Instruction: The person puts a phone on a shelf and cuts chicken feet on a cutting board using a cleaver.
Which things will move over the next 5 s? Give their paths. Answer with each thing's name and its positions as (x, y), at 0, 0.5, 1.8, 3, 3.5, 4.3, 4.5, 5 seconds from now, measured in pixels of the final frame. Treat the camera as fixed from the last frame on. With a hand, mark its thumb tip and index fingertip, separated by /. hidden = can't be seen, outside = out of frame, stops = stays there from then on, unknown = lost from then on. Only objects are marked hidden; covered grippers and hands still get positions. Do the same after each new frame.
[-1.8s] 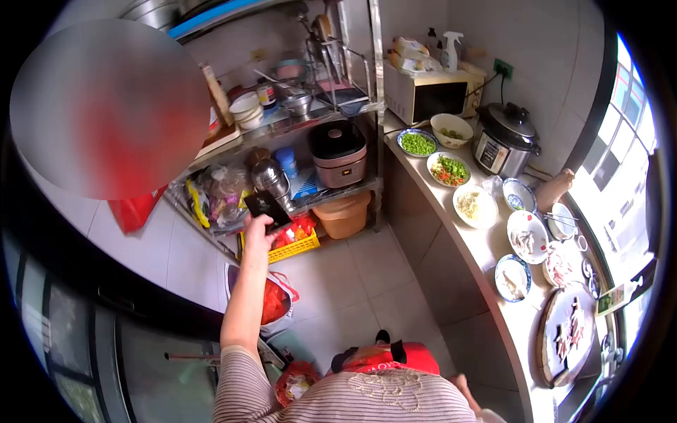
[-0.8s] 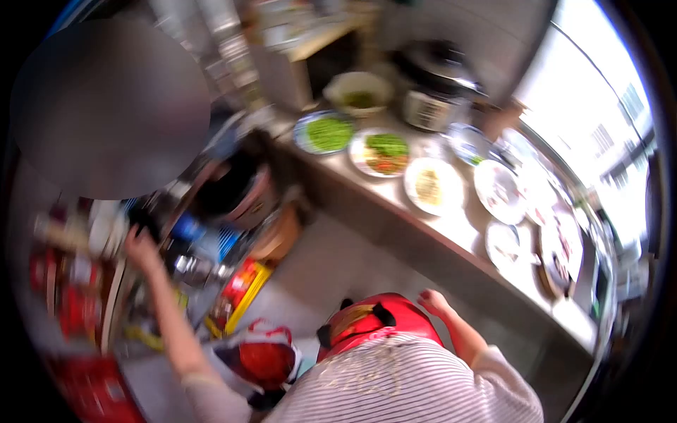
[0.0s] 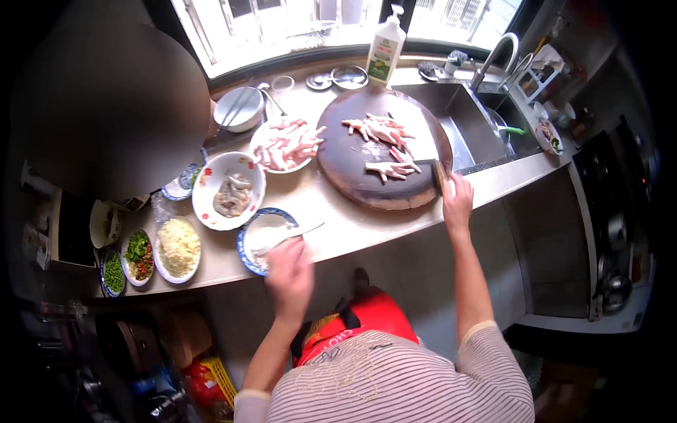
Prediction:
cleaver with wooden handle: (422, 157) (427, 124) (422, 128) (422, 128) (417, 130) (437, 133) (415, 142) (415, 163)
raw chicken foot: (387, 169) (394, 163) (406, 157) (406, 157) (395, 161) (412, 161) stops
left hand: (300, 259)/(298, 247) (383, 159)/(371, 145) (481, 146)/(478, 141) (474, 158)/(469, 152) (390, 165)/(379, 161) (404, 167)/(401, 165) (406, 163)/(406, 164) (405, 162)/(406, 169)
right hand: (442, 183)/(448, 176) (446, 147)/(446, 134) (516, 108)/(515, 106) (514, 121)/(513, 117) (436, 159)/(439, 135) (459, 147)/(455, 138) (451, 155)/(447, 147) (454, 172)/(449, 166)

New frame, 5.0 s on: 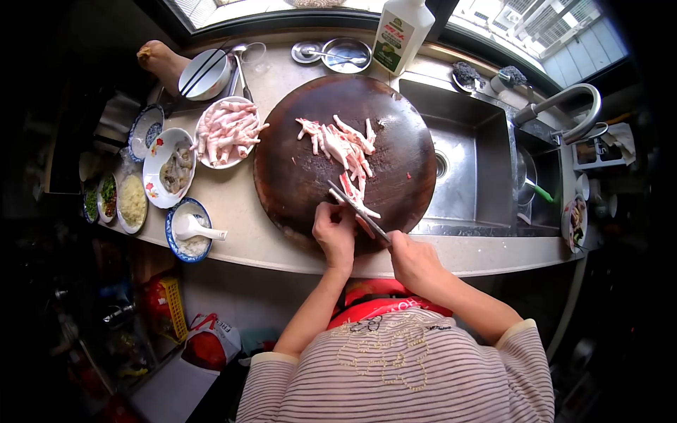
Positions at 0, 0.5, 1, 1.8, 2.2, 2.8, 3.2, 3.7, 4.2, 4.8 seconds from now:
cleaver with wooden handle: (359, 211) (347, 209) (333, 191) (335, 163) (345, 159) (336, 142) (336, 166) (339, 178) (337, 162) (349, 196)
left hand: (345, 205)/(342, 215) (353, 210)/(347, 200) (352, 206)/(345, 198) (343, 213)/(342, 213) (343, 213)/(342, 215) (343, 213)/(342, 219) (339, 214)/(339, 215) (342, 213)/(339, 217) (339, 212)/(339, 215) (351, 208)/(343, 209)
right hand: (395, 250)/(392, 241) (389, 248)/(389, 236) (376, 235)/(378, 221) (369, 222)/(377, 213) (374, 219)/(381, 206) (372, 219)/(378, 203) (369, 213)/(377, 205) (374, 211)/(376, 196) (376, 222)/(379, 212) (382, 233)/(381, 222)

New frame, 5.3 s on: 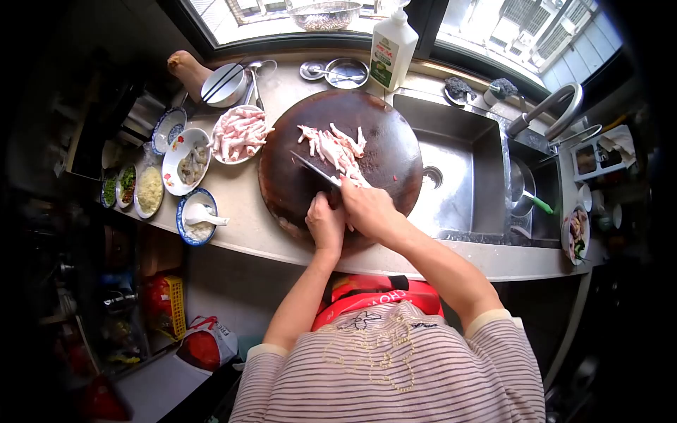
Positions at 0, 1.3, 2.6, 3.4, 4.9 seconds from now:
cleaver with wooden handle: (319, 174) (317, 199) (319, 182) (320, 193) (317, 169)
left hand: (336, 196)/(330, 202) (222, 130)/(211, 121) (318, 195)/(315, 199) (317, 192)/(312, 201) (314, 200)/(314, 200)
right hand: (354, 206)/(356, 193) (353, 233)/(351, 226) (343, 223)/(345, 217) (345, 232)/(344, 221) (335, 209)/(343, 200)

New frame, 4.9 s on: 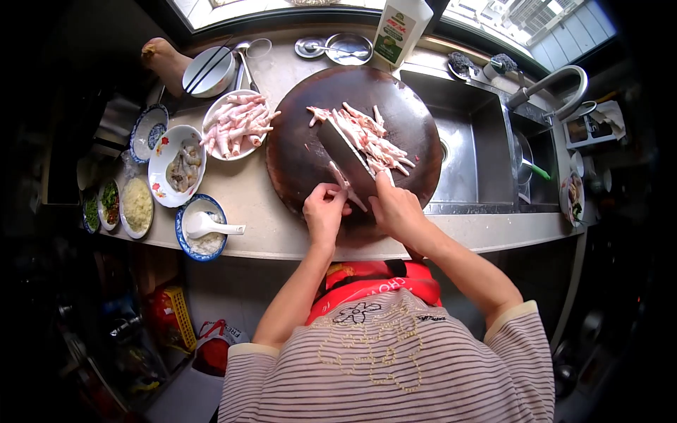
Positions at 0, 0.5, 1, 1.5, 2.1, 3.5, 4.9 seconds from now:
cleaver with wooden handle: (347, 158) (337, 144) (331, 141) (355, 137) (349, 151) (388, 146) (429, 150)
raw chicken foot: (347, 188) (346, 189) (346, 189) (350, 190) (349, 191) (354, 194) (352, 147)
left hand: (342, 191)/(342, 191) (338, 194)/(337, 191) (338, 194)/(338, 191) (339, 194)/(338, 192) (340, 196)/(339, 194) (344, 204)/(341, 193) (353, 190)/(359, 186)
right hand: (373, 199)/(380, 188) (359, 193)/(368, 186) (361, 190)/(364, 180) (375, 185)/(381, 171) (376, 194)/(382, 178) (407, 194)/(417, 188) (438, 182)/(448, 177)

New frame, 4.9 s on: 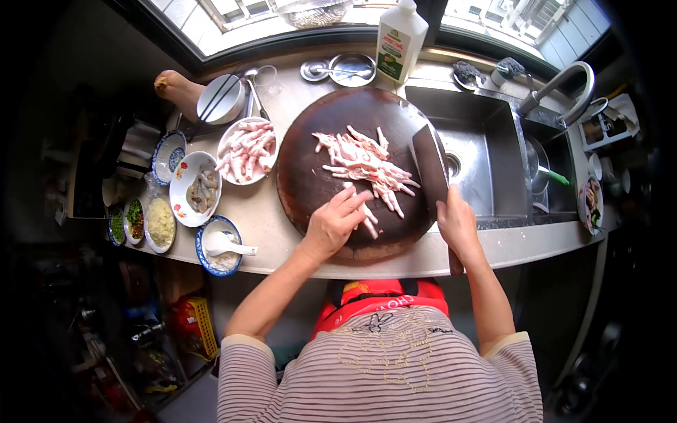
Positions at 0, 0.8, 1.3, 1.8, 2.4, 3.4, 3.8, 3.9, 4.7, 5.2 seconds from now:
cleaver with wooden handle: (431, 169) (375, 200) (377, 198) (384, 205) (394, 203) (365, 202) (375, 212) (369, 206) (348, 183) (354, 195)
raw chicken foot: (364, 213) (360, 221) (358, 217) (346, 204) (365, 204) (368, 210) (367, 213) (366, 209) (363, 208) (367, 202)
left hand: (353, 214)/(358, 210) (357, 207)/(346, 207) (357, 206)/(346, 199) (344, 201)/(337, 198) (366, 200)/(356, 186) (363, 209)/(359, 210) (365, 210)/(358, 211) (366, 210)/(359, 212) (367, 210)/(358, 213) (367, 212)/(360, 207)
right hand: (441, 201)/(450, 196) (394, 243)/(397, 230) (395, 243)/(399, 232) (397, 246)/(401, 235) (404, 243)/(408, 229) (390, 240)/(393, 236) (404, 252)/(404, 245) (400, 246)/(400, 238) (382, 225)/(384, 214) (385, 230)/(384, 221)

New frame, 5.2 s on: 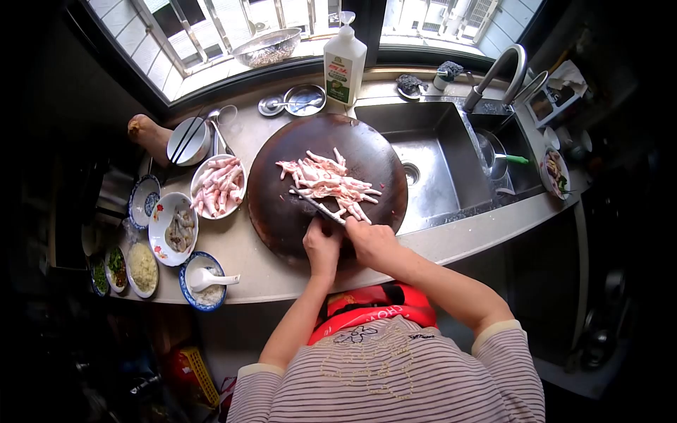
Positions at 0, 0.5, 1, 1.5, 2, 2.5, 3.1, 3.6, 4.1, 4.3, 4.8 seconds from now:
cleaver with wooden handle: (320, 208) (334, 224) (328, 219) (330, 210) (321, 214) (328, 199) (322, 197) (311, 202) (309, 172) (314, 200) (298, 163)
left hand: (336, 224)/(329, 220) (322, 161)/(300, 134) (336, 167)/(318, 133) (335, 139)/(310, 108) (315, 166)/(303, 145) (331, 218)/(322, 211) (331, 224)/(326, 229) (329, 225)/(324, 229) (329, 226)/(326, 231) (332, 225)/(326, 228) (331, 232)/(325, 233)
right hand: (355, 235)/(353, 227) (357, 240)/(353, 232) (352, 237)/(350, 230) (360, 232)/(358, 222) (351, 230)/(348, 219) (360, 224)/(361, 212) (357, 229)/(359, 219) (346, 228)/(347, 217) (345, 224)/(344, 210) (349, 229)/(348, 216) (339, 217)/(342, 208)

